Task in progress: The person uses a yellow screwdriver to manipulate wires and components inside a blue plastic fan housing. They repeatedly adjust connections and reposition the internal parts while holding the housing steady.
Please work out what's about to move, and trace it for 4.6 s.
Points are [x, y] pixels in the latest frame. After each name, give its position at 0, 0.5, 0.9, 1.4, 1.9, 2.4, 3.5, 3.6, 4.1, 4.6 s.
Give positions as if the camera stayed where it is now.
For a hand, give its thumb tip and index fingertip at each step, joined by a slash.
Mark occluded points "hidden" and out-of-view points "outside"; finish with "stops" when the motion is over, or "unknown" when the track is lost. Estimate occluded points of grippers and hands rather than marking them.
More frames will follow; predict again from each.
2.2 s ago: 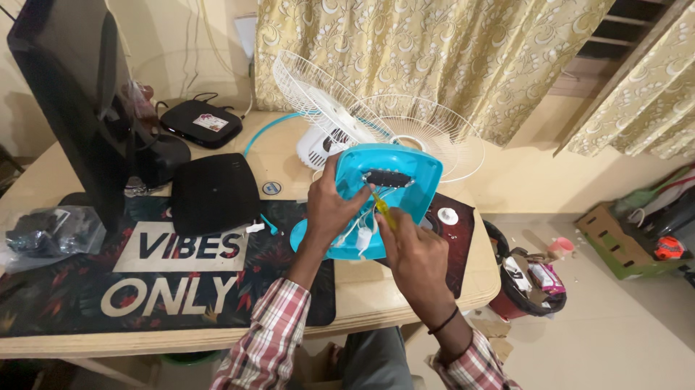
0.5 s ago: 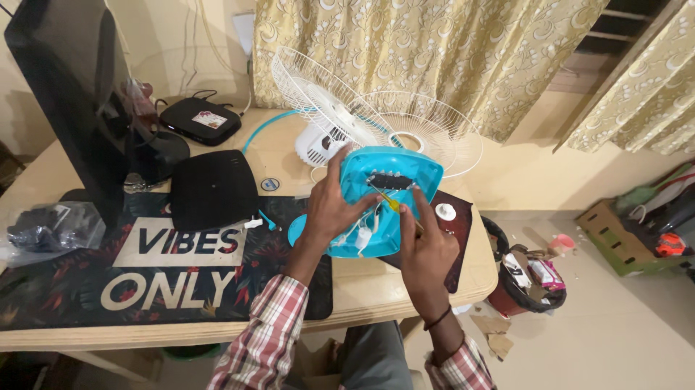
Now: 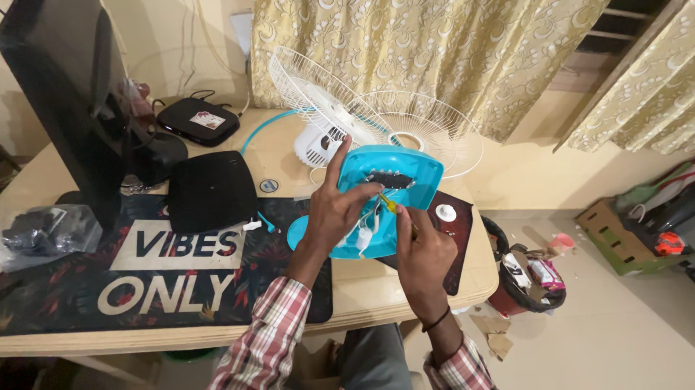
left hand: [373, 193]/[378, 186] [370, 189]/[376, 182] [376, 192]/[324, 137] [377, 185]/[354, 146] [378, 185]/[355, 151] [379, 185]/[354, 151] [379, 188]/[355, 154] [379, 189]/[356, 154] [381, 187]/[356, 152] [380, 181]/[356, 148]
right hand: [400, 210]/[403, 211] [410, 235]/[399, 210] [409, 235]/[398, 209] [391, 217]/[399, 214] [388, 224]/[398, 215] [391, 218]/[399, 223] [383, 220]/[396, 223] [392, 211]/[404, 227] [387, 220]/[404, 207] [405, 230]/[402, 195]

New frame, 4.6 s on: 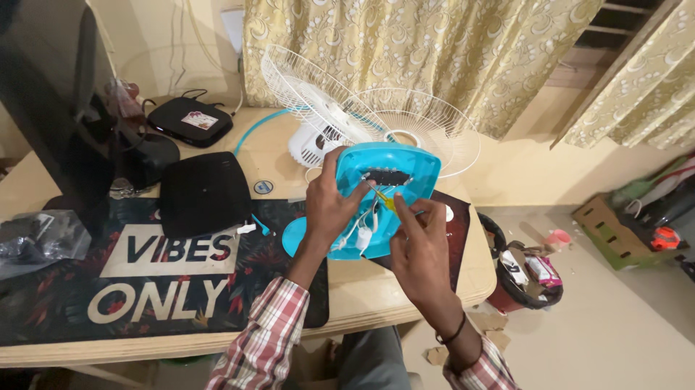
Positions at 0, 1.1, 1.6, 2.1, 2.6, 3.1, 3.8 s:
right hand: [399, 231]/[396, 196] [391, 212]/[405, 207] [410, 200]/[411, 195] [409, 221]/[415, 201] [404, 224]/[404, 199] [404, 208]/[412, 223] [409, 226]/[404, 199]

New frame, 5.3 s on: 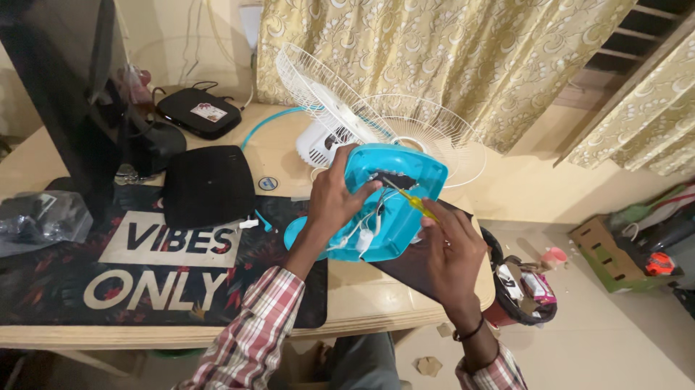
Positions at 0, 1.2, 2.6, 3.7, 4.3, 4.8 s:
yellow screwdriver: [414, 202] [398, 206] [396, 201] [401, 204] [394, 199] [391, 203]
right hand: [428, 220]/[426, 201] [406, 223]/[408, 204] [400, 203]/[404, 213] [406, 220]/[406, 199] [398, 213]/[402, 194] [395, 212]/[400, 214]

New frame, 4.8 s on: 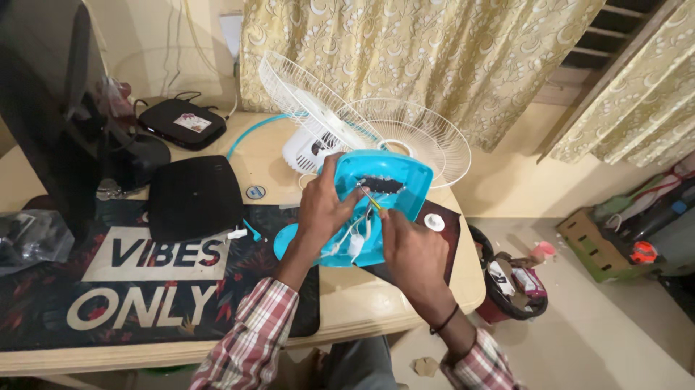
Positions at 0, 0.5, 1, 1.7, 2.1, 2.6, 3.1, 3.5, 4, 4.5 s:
yellow screwdriver: [378, 208] [393, 208] [386, 212] stops
left hand: [367, 189]/[344, 153] [363, 189]/[344, 149] [364, 192]/[344, 154] [363, 193]/[343, 156] [363, 194]/[344, 157] [364, 195]/[343, 159] [366, 197]/[346, 164] [366, 202]/[349, 167] [367, 194]/[346, 160] [367, 194]/[345, 160]
right hand: [382, 217]/[387, 218] [401, 226]/[403, 205] [399, 232]/[398, 213] [393, 234]/[394, 216] [392, 234]/[392, 217] [388, 233]/[390, 215] [378, 222]/[386, 213] [392, 220]/[394, 232] [395, 230]/[393, 216] [396, 239]/[391, 212]

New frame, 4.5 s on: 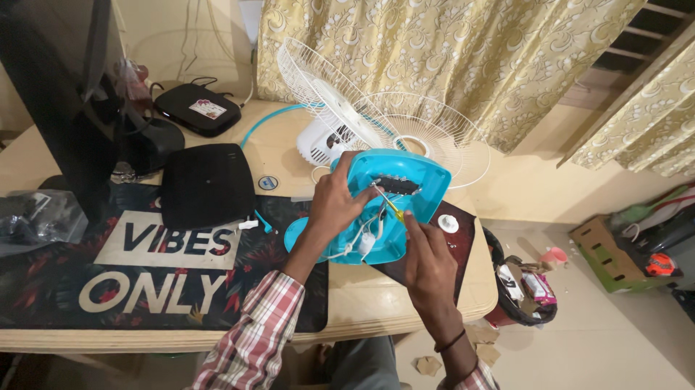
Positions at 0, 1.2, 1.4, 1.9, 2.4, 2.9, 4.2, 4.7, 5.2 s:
yellow screwdriver: [397, 212] [397, 205] [394, 209] [422, 207] [408, 196] [407, 196] [400, 199] [400, 198] [392, 196]
left hand: [382, 190]/[362, 154] [381, 189]/[361, 155] [385, 188]/[362, 154] [386, 186]/[362, 152] [382, 181]/[361, 142] stops
right hand: [410, 239]/[407, 212] [400, 215]/[407, 204] [399, 217]/[404, 219] [424, 225]/[429, 205] [431, 228]/[420, 193] [428, 225]/[417, 192] [416, 222]/[410, 198] [416, 223]/[410, 196] [415, 232]/[400, 193]

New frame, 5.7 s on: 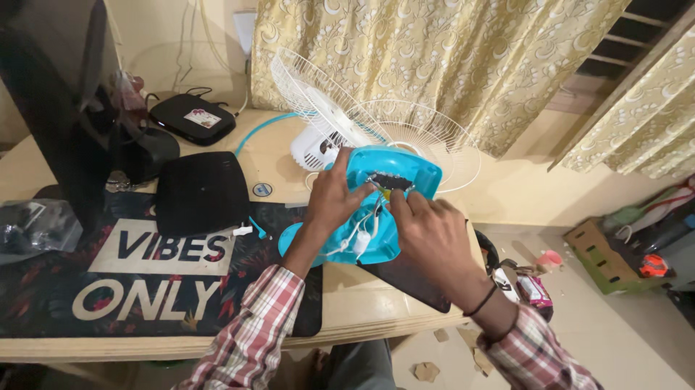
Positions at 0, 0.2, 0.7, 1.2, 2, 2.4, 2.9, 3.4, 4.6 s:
yellow screwdriver: [387, 195] [383, 199] [404, 204] [394, 205] [393, 195] [394, 196] [393, 197] [383, 197] [399, 207]
right hand: [391, 210]/[396, 197] [387, 209]/[396, 215] [411, 215]/[412, 203] [408, 230]/[403, 205] [421, 229]/[401, 189] [422, 230]/[401, 192] [422, 228]/[398, 191] [389, 238]/[392, 196] [408, 224]/[408, 206]

